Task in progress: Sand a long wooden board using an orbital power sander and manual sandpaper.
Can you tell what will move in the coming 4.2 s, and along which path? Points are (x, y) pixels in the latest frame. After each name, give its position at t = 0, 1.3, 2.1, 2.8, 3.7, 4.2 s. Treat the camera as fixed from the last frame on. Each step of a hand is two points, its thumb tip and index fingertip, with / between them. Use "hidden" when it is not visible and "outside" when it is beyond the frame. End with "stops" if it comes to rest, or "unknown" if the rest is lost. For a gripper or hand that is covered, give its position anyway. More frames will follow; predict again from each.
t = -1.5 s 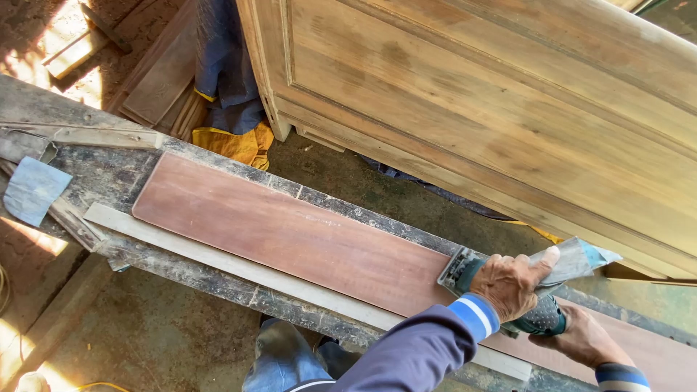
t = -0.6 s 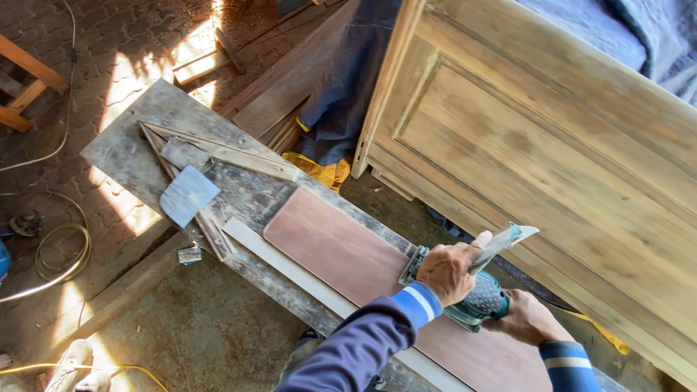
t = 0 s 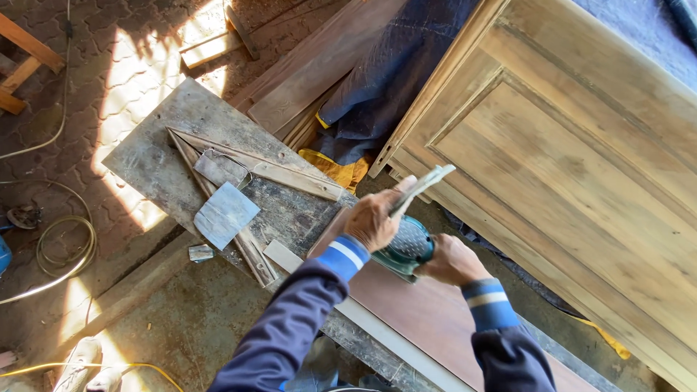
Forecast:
teal orbital power sander: (399, 244) outside (568, 386) (381, 249) (495, 343) outside
folded blue-grey sandpaper: (423, 186) (646, 364) (631, 353) (399, 189) (541, 297) outside
left hand: (400, 204)/(410, 178) (599, 371)/(619, 344) (582, 367)/(609, 337) (377, 208)/(391, 183) (499, 313)/(519, 280) outside
right hand: (415, 273)/(420, 252) outside outside (393, 279)/(403, 256) (506, 377)/(509, 349) outside

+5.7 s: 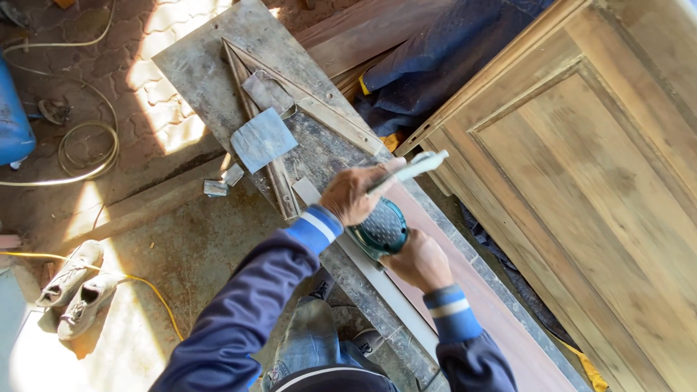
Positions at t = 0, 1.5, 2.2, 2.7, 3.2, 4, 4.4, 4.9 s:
teal orbital power sander: (378, 226) outside (451, 347) (365, 224) (354, 203) (343, 191) (422, 277) (521, 376)
folded blue-grey sandpaper: (412, 169) outside (503, 310) (402, 168) (388, 139) (374, 124) (466, 222) (597, 361)
left hand: (385, 181)/(405, 162) outside (471, 315)/(493, 299) (377, 183)/(391, 162) (361, 154)/(376, 128) (356, 142)/(365, 116) (429, 239)/(451, 210) (544, 379)/(567, 339)
right hand: (385, 259)/(394, 243) outside (452, 378)/(469, 368) (372, 256)/(387, 246) (361, 237)/(375, 226) (350, 224)/(368, 215) (429, 312)/(444, 304) outside/(527, 384)

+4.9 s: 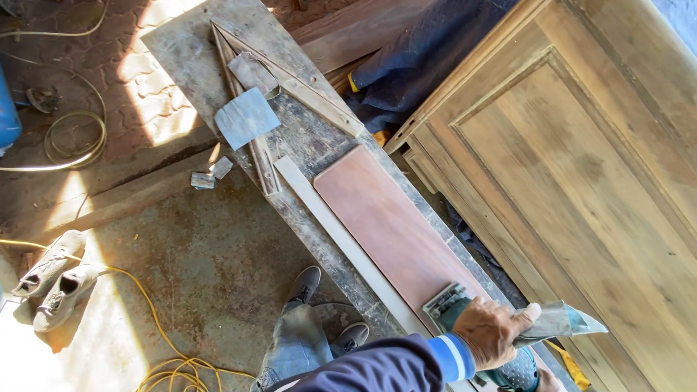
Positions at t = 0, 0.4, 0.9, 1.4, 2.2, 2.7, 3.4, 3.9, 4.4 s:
teal orbital power sander: (495, 348) (440, 306) (341, 195) (361, 177) (371, 164) (424, 207) (534, 367) (494, 323) (375, 198)
folded blue-grey sandpaper: (561, 322) (492, 263) (375, 137) (396, 116) (404, 105) (469, 149) (619, 349) (554, 286) (406, 142)
left hand: (514, 342)/(534, 304) (458, 275)/(475, 249) (348, 151)/(363, 127) (369, 132)/(383, 108) (378, 124)/(391, 96) (441, 165)/(452, 142) (568, 365)/(591, 330) (513, 299)/(530, 275) (386, 153)/(394, 137)
right hand: (496, 385)/(503, 362) (445, 344)/(454, 330) (347, 227)/(360, 216) (364, 209)/(379, 196) (376, 197)/(386, 192) (427, 241)/(436, 226) outside (495, 359)/(507, 344) (385, 232)/(394, 227)

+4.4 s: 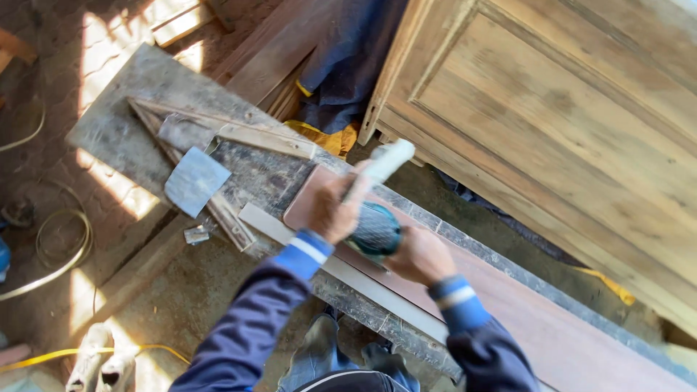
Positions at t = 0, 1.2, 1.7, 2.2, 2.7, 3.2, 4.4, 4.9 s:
teal orbital power sander: (368, 229) (540, 356) outside (483, 357) (359, 258) (327, 224) (339, 242) (535, 362)
folded blue-grey sandpaper: (383, 166) (593, 311) (666, 391) (513, 308) (367, 197) (336, 152) (344, 171) (583, 310)
left hand: (366, 182)/(370, 163) (554, 325)/(568, 305) outside/(634, 375) (489, 321)/(502, 303) (350, 215)/(359, 199) (319, 173)/(323, 161) (325, 194)/(331, 174) (540, 329)/(553, 300)
right hand: (388, 258)/(397, 249) (547, 390)/(556, 378) unknown

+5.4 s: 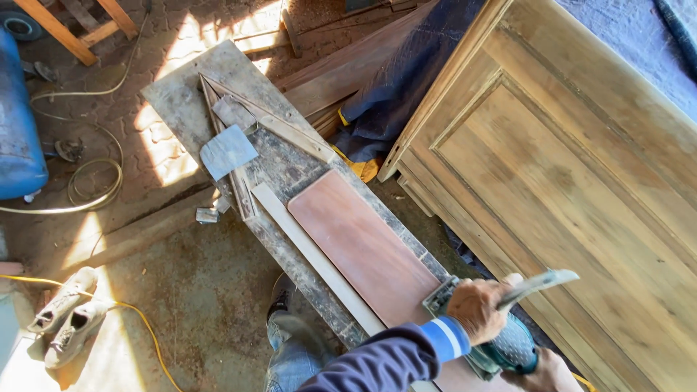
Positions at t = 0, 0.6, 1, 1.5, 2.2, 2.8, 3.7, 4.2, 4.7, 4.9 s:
teal orbital power sander: (495, 338) (358, 180) (359, 192) (427, 308) (291, 181) (245, 109) (245, 119) stops
folded blue-grey sandpaper: (537, 285) (382, 129) (396, 147) (484, 278) (329, 132) (189, 107) (254, 175) (173, 77) (327, 197) (324, 199)
folded pale grey sandpaper: hidden hidden hidden hidden hidden hidden (383, 286) (405, 329) (423, 366) (364, 289)
left hand: (508, 302)/(509, 290) (363, 144)/(371, 125) (377, 158)/(387, 143) (444, 293)/(465, 260) (309, 135)/(318, 143) (171, 120)/(180, 112) (235, 182)/(253, 173) (166, 94)/(165, 77) (310, 204)/(337, 191) (317, 215)/(338, 197)

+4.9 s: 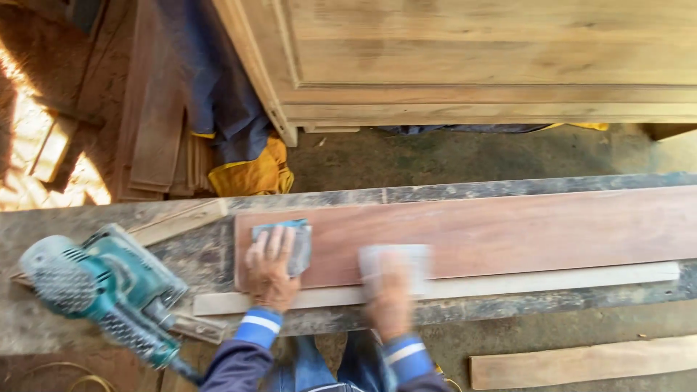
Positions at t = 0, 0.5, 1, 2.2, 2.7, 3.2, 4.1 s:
folded blue-grey sandpaper: (283, 246) (268, 251) (263, 246) (281, 246) (454, 255) (521, 229) (451, 217)
folded pale grey sandpaper: (395, 269) (467, 232) (513, 213) (420, 251) (587, 223) stops
left hand: (294, 263)/(292, 231) (283, 269)/(280, 231) (280, 262)/(275, 234) (300, 279)/(303, 247) (450, 259)/(482, 247) (507, 245)/(533, 229) (447, 223)/(484, 211)
right hand: (399, 294)/(392, 256) (419, 251)/(423, 225) (476, 220)/(490, 197) (421, 272)/(414, 237) (557, 217)/(572, 202) stops

